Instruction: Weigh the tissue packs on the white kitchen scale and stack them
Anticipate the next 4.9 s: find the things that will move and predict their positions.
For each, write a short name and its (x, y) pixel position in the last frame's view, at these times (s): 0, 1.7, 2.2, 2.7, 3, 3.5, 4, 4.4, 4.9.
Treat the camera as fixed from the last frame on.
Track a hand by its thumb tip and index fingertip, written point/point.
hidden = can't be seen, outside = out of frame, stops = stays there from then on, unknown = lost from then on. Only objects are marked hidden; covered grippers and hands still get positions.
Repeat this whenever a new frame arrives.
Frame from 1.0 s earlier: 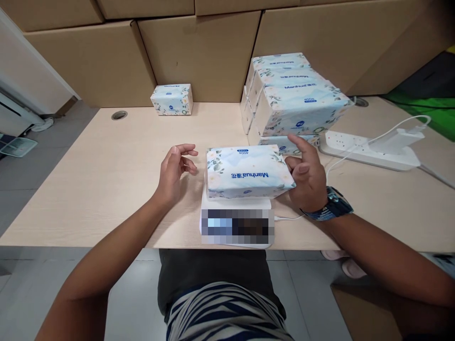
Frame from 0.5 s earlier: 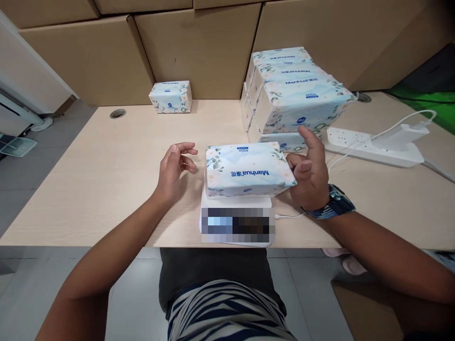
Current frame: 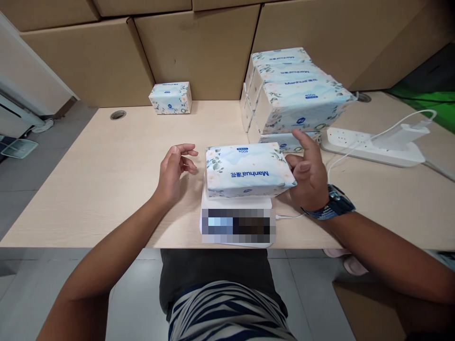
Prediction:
floral Manhua tissue pack: (249, 170) (246, 170) (245, 172) (247, 171) (248, 173) (246, 172) (244, 173) (241, 174) (231, 178)
left hand: (176, 143)/(194, 149) (197, 155)/(195, 192) (210, 166)/(192, 195) (211, 172)/(193, 196) (206, 175)/(191, 199) (207, 174)/(192, 198) (205, 176)/(193, 197) (207, 176)/(194, 198) (202, 174)/(191, 194)
right hand: (296, 165)/(289, 130) (295, 146)/(287, 188) (272, 162)/(299, 190) (275, 165)/(303, 191) (277, 168)/(304, 196) (275, 168)/(301, 197) (273, 168)/(300, 193) (269, 168)/(298, 191) (259, 169)/(283, 188)

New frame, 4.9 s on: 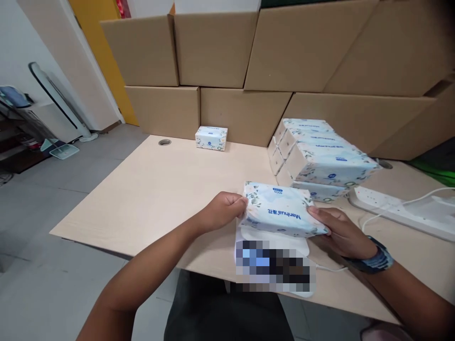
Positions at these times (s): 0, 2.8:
floral Manhua tissue pack: (282, 209) (224, 115)
floral Manhua tissue pack: (333, 165) (337, 187)
right hand: (305, 208)/(326, 232) outside/(431, 209)

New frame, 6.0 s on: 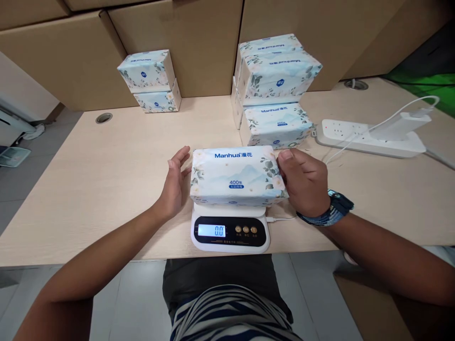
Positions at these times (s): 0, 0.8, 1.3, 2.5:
floral Manhua tissue pack: (237, 175) (237, 174) (237, 175) (168, 143)
left hand: (167, 159)/(193, 150) (156, 167)/(176, 142) (157, 164)/(179, 142) (139, 141)/(147, 125)
right hand: (283, 151)/(288, 180) (281, 157)/(293, 185) (284, 151)/(289, 185) (180, 128)/(204, 139)

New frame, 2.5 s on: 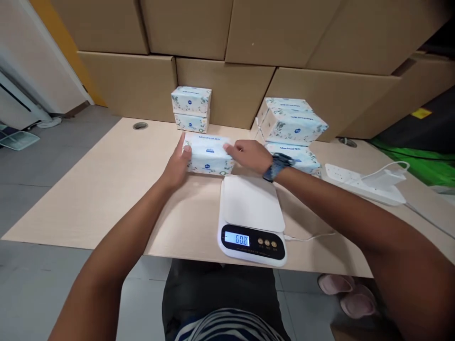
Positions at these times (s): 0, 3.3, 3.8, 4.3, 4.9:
floral Manhua tissue pack: (209, 154) (191, 129) (190, 129) (191, 131) (192, 123)
left hand: (194, 148)/(194, 137) (185, 138)/(189, 135) (185, 137)/(189, 134) (185, 139)/(189, 124) (285, 127)/(253, 127)
right hand: (222, 145)/(237, 158) (186, 142)/(189, 135) (186, 139)/(190, 135) (186, 127)/(187, 119) (300, 150)/(310, 136)

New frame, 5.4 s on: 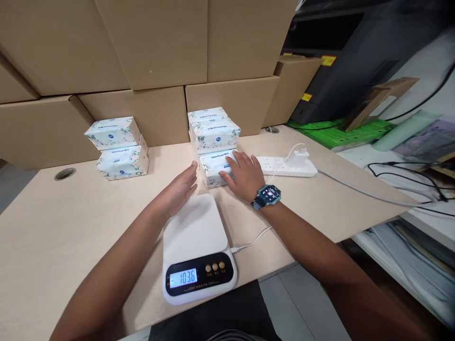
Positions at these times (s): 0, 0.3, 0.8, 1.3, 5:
floral Manhua tissue pack: (220, 169) (220, 169) (220, 169) (224, 168) (199, 242)
left hand: (196, 158)/(198, 163) (199, 163)/(201, 169) (198, 165)/(202, 172) (192, 160)/(193, 167) (269, 269)/(249, 224)
right hand: (221, 171)/(225, 158) (220, 171)/(225, 159) (221, 173)/(226, 160) (244, 151)/(244, 145) (152, 235)/(142, 206)

